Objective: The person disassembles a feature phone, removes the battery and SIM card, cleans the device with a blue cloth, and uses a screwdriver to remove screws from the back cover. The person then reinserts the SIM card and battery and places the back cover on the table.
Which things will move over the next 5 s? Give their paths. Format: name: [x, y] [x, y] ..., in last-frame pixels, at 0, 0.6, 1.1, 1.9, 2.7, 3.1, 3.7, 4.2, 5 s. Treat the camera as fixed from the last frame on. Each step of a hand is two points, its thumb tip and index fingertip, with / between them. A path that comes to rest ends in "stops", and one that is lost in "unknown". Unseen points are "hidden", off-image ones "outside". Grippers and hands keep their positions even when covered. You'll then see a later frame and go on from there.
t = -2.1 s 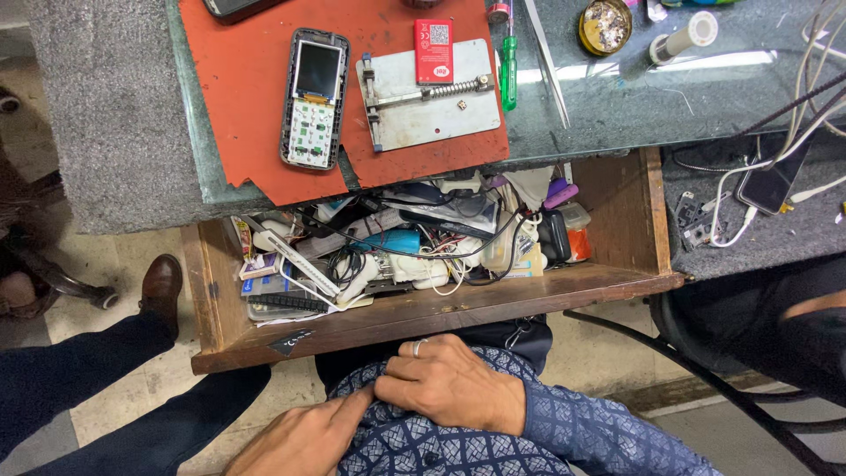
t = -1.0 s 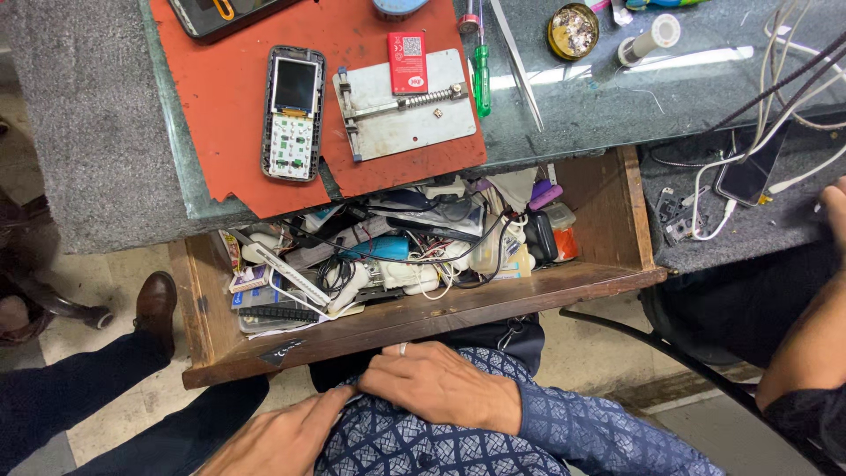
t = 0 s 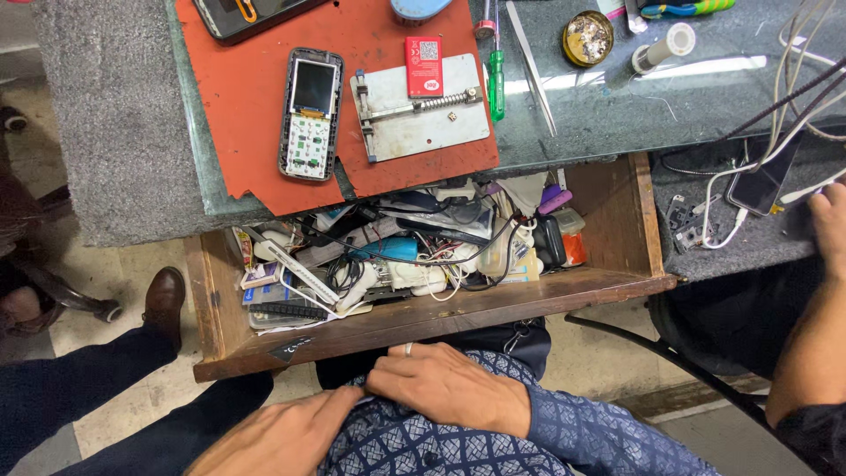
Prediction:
black feature phone body: [311, 115] [311, 115] [311, 115] [294, 120] [543, 382] [487, 347] [404, 295] [398, 264] [418, 283]
dark blue phone front cover with keypad: hidden [332, 265] [429, 265] [457, 232] [583, 180] [555, 195] [569, 198] [491, 264] [423, 279]
left hand: [317, 444]/[349, 384] [315, 286]/[318, 226] [389, 272]/[410, 240] [322, 150]/[278, 70] [475, 417]/[565, 346] outside/[565, 458] [386, 320]/[418, 252] [354, 253]/[404, 217] [399, 290]/[425, 236]
right hand: [390, 397]/[371, 384] [417, 329]/[427, 205] [390, 338]/[450, 185] [404, 311]/[501, 153] [560, 244]/[613, 113] [518, 259]/[590, 131] [549, 271]/[588, 127] [460, 345]/[509, 178] [398, 352]/[433, 220]

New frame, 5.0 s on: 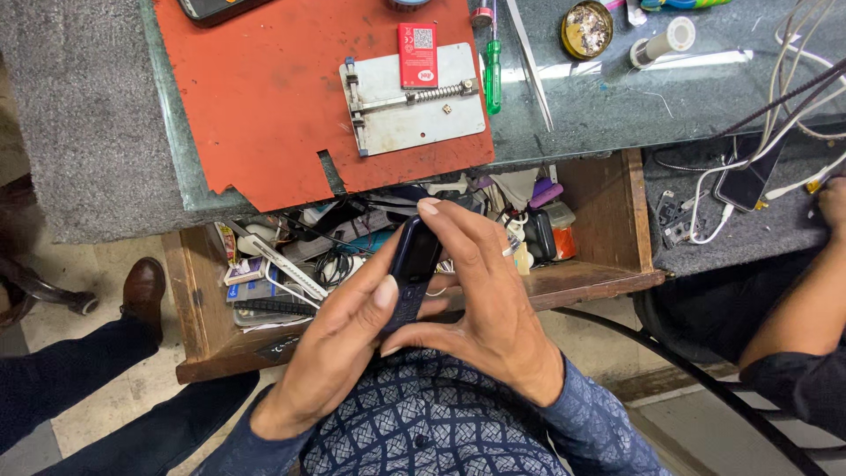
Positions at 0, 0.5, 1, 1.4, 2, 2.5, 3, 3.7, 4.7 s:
black feature phone body: [408, 275] [417, 299] [414, 286] [413, 286] [430, 289] [406, 276] [403, 276] [339, 238] [194, 21]
dark blue phone front cover with keypad: [414, 271] [422, 304] [414, 294] [414, 290] [430, 286] [406, 275] [403, 270] hidden hidden
silver precision screwdriver with red cap: [482, 9] [482, 9] [482, 9] [482, 9] [482, 9] [482, 9] [482, 9] [482, 9] outside
left hand: [388, 282]/[415, 227] [417, 321]/[417, 267] [400, 308]/[396, 271] [400, 300]/[395, 271] [419, 324]/[435, 288] [387, 280]/[393, 261] [354, 271]/[365, 253] [376, 255]/[361, 219] [151, 26]/outside
right hand: [388, 346]/[425, 210] [434, 299]/[434, 279] [451, 283]/[455, 268] [431, 287]/[431, 263] [451, 242]/[434, 258] [441, 278]/[423, 256] [447, 279]/[438, 255] [537, 123]/[533, 108] outside

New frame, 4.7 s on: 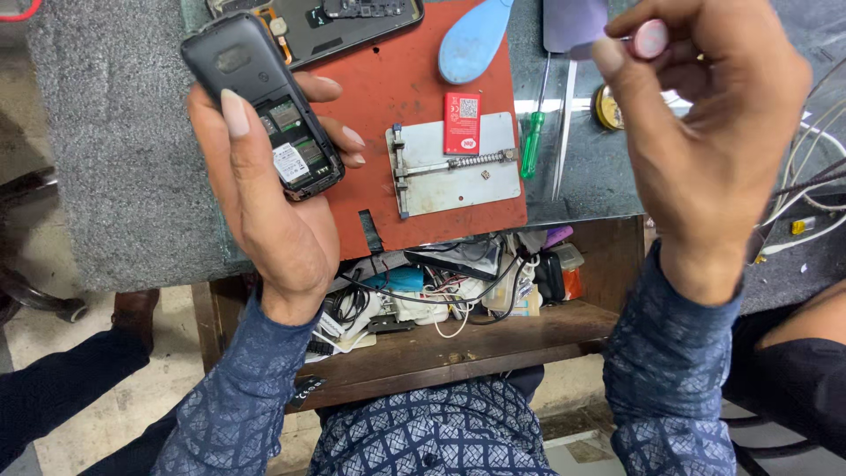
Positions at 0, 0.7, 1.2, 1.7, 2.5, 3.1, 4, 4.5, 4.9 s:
black feature phone body: [262, 108] [237, 107] [243, 118] [125, 115] [190, 132] [205, 132] [304, 147] [296, 141] [321, 149]
silver precision screwdriver with red cap: [619, 46] hidden hidden hidden [421, 140] [390, 171] [493, 142] [495, 165] [468, 191]
left hand: [227, 124]/[253, 73] [209, 113]/[230, 74] [199, 123]/[233, 81] [66, 177]/[142, 99] [138, 145]/[167, 93] [209, 126]/[185, 100] [375, 185]/[306, 86] [386, 168]/[291, 88] [248, 174]/[312, 91]

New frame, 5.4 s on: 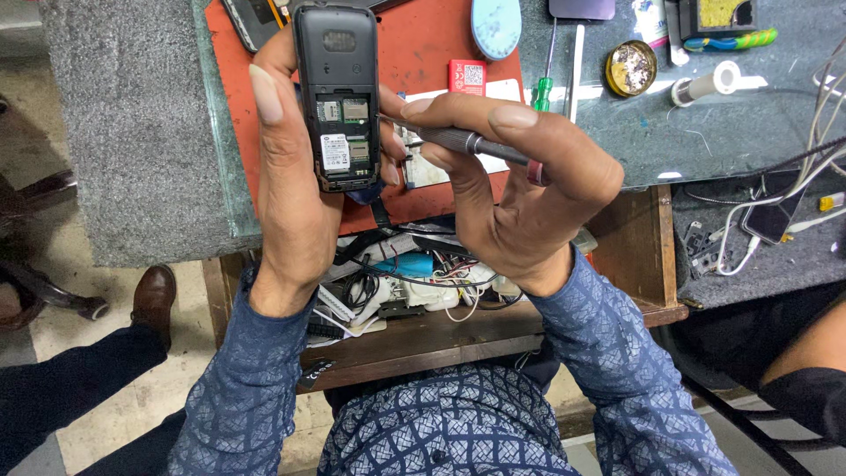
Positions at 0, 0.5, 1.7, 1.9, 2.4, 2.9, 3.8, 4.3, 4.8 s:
black feature phone body: [340, 99] [350, 108] [347, 110] [336, 112] [338, 114] [330, 110] [203, 80] [274, 83] [293, 92]
silver precision screwdriver with red cap: [456, 139] [424, 132] [401, 139] hidden hidden hidden [378, 132] [489, 72] [487, 89]
left hand: [254, 119]/[331, 47] [281, 123]/[345, 55] [242, 137]/[343, 68] [246, 134]/[337, 66] [245, 138]/[339, 68] [236, 134]/[331, 62] [112, 133]/[202, 50] [337, 97]/[281, 37] [381, 117]/[301, 36]
right hand: [435, 138]/[505, 115] [446, 156]/[482, 102] [395, 146]/[420, 124] [396, 155]/[417, 129] [395, 150]/[390, 138] [408, 135]/[406, 123] [362, 145]/[369, 78] [462, 83]/[578, 9] [455, 103]/[566, 37]

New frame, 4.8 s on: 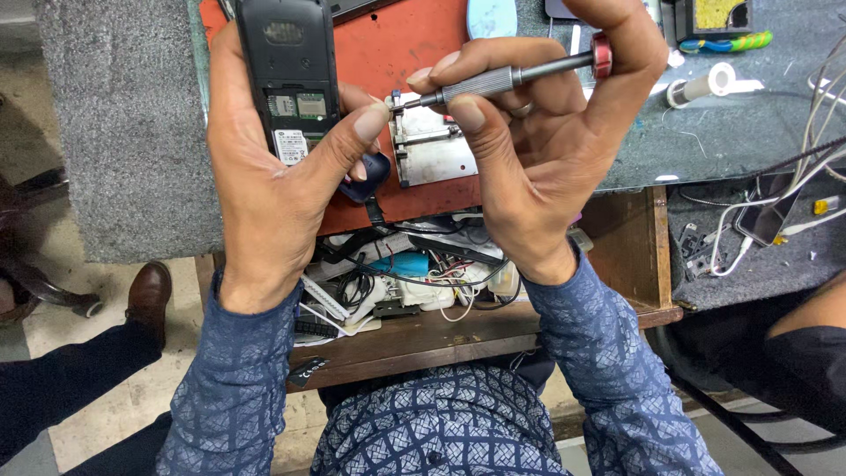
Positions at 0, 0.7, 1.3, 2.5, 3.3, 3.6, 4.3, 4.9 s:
black feature phone body: [293, 86] [310, 89] [383, 118] [313, 91] [310, 88] [320, 93] [323, 96] [324, 80]
silver precision screwdriver with red cap: [486, 85] [506, 73] [456, 143] [415, 127] [400, 122] [401, 128] [404, 134] [402, 135]
left hand: [381, 111]/[303, 30] [368, 130]/[314, 46] [275, 105]/[386, 31] [222, 155]/[279, 19] [208, 159]/[272, 31] [243, 170]/[282, 27] [255, 182]/[282, 23] [301, 188]/[278, 14]
right hand: [455, 98]/[566, 32] [474, 84]/[590, 8] [414, 149]/[504, 88] [403, 133]/[420, 113] [396, 137]/[403, 106] [396, 133]/[409, 109] [387, 134]/[408, 114] [400, 131]/[406, 118]

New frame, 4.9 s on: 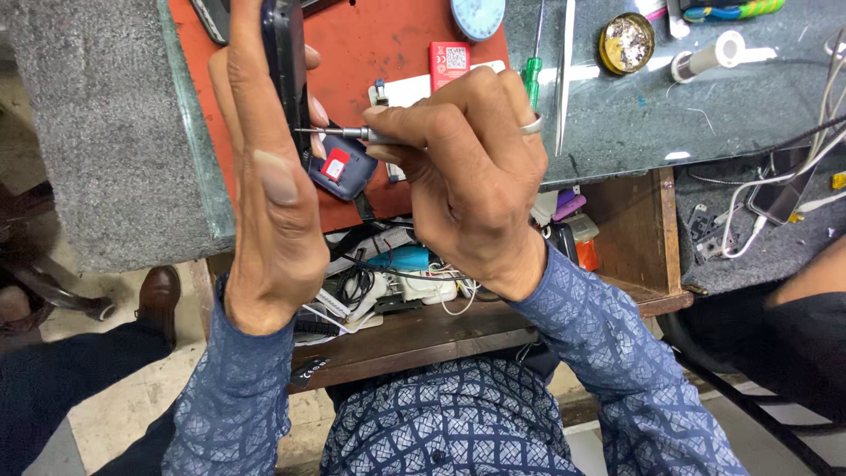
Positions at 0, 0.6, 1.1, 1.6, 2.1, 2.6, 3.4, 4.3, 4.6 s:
black feature phone body: [288, 82] [136, 79] [155, 80] [212, 102] [218, 100] [218, 98] [304, 105] stops
silver precision screwdriver with red cap: [381, 135] [398, 133] [380, 145] [398, 95] [402, 104] [402, 96] [414, 92] [431, 96] [425, 105]
left hand: [262, 202]/[240, 13] [65, 117]/[164, 59] [118, 69]/[172, 60] [272, 90]/[274, 49] [321, 101]/[269, 39] [300, 82]/[246, 6] [333, 102]/[304, 10] [328, 113]/[308, 38] [319, 116]/[304, 40]
right hand: [380, 130]/[382, 117] [401, 146]/[362, 139] [399, 151]/[361, 143] [406, 94]/[400, 70] [405, 107]/[401, 78] [406, 106]/[411, 78] [427, 105]/[425, 81] [422, 107]/[433, 73] [418, 106]/[432, 81]

